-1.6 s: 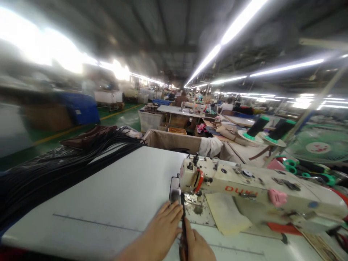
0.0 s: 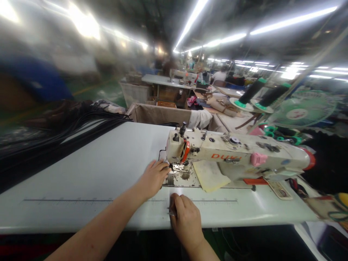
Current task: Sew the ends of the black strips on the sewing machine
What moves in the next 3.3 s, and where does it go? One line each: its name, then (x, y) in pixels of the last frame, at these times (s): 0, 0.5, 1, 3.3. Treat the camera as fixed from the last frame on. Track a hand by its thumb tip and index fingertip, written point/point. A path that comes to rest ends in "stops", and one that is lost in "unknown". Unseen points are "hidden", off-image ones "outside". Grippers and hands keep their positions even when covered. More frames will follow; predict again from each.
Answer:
black strip: (170, 165) (166, 135) (148, 138) (130, 192)
left hand: (164, 173)/(171, 169) (172, 159)/(176, 156) (165, 162)/(167, 162) (176, 211)/(179, 190)

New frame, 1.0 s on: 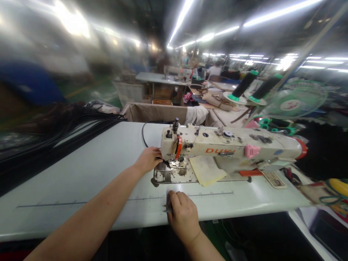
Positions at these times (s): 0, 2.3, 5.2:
black strip: (144, 137) (127, 191) hidden
left hand: (161, 160)/(164, 160) (174, 207)/(177, 186) unknown

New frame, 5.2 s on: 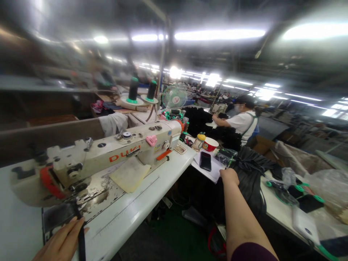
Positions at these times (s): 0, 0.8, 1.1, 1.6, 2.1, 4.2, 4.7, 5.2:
black strip: hidden hidden (85, 240) (79, 214) (69, 202) hidden hidden hidden
black strip: (227, 167) (209, 183) (199, 184) (164, 185) hidden (85, 229) (85, 227) (75, 229)
small metal thread snips: hidden (209, 187) (202, 187) hidden hidden (97, 226) (94, 226) (88, 227)
right hand: (221, 168)/(225, 170) (199, 181)/(198, 187) (194, 181)/(192, 186) (159, 197)/(161, 188) unknown

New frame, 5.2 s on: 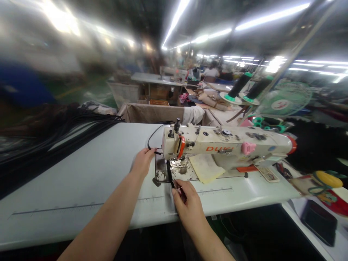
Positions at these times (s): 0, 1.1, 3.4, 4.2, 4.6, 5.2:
black strip: (172, 185) (169, 179) (170, 175) (171, 186) (170, 179) (168, 165)
small metal thread snips: (178, 190) (142, 183) hidden hidden hidden hidden
right hand: (176, 189)/(173, 182) (142, 175)/(141, 189) (175, 190)/(170, 176) (174, 191)/(173, 179) (183, 188)/(179, 177) (184, 190)/(179, 179)

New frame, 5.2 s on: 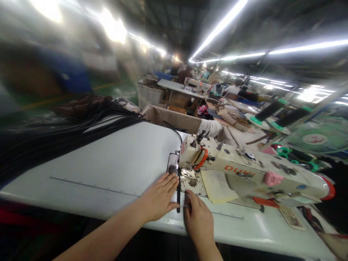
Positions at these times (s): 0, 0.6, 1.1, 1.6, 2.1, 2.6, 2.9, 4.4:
black strip: (179, 173) (179, 172) (178, 149) (180, 142) (173, 142) (167, 140) (157, 145) (158, 187)
small metal thread snips: hidden (185, 205) (185, 204) (185, 203) (185, 205) (186, 206) (186, 206) (233, 244)
left hand: (180, 205)/(180, 181) (174, 192)/(180, 184) (175, 184)/(179, 176) (173, 174)/(179, 173) (181, 164)/(184, 161) (174, 167)/(175, 167) (173, 169)/(175, 170) (175, 213)/(179, 198)
right hand: (191, 204)/(187, 190) (191, 205)/(187, 191) (190, 206)/(186, 193) (190, 206)/(186, 192) (190, 207)/(186, 194) (191, 207)/(186, 194) (190, 207)/(186, 194) (239, 241)/(228, 236)

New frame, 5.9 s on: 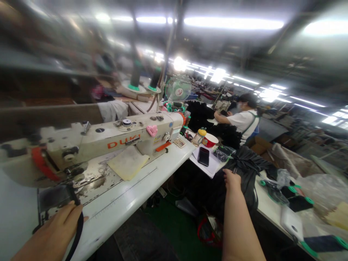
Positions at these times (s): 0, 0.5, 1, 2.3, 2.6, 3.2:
black strip: hidden (82, 227) (87, 230) (91, 219) (91, 212) (74, 194)
black strip: (233, 171) (206, 183) (196, 177) hidden (120, 196) (116, 197)
small metal thread snips: (235, 171) (208, 184) (199, 178) hidden hidden hidden
right hand: (224, 166)/(224, 169) (198, 179)/(196, 183) (191, 173)/(188, 178) unknown

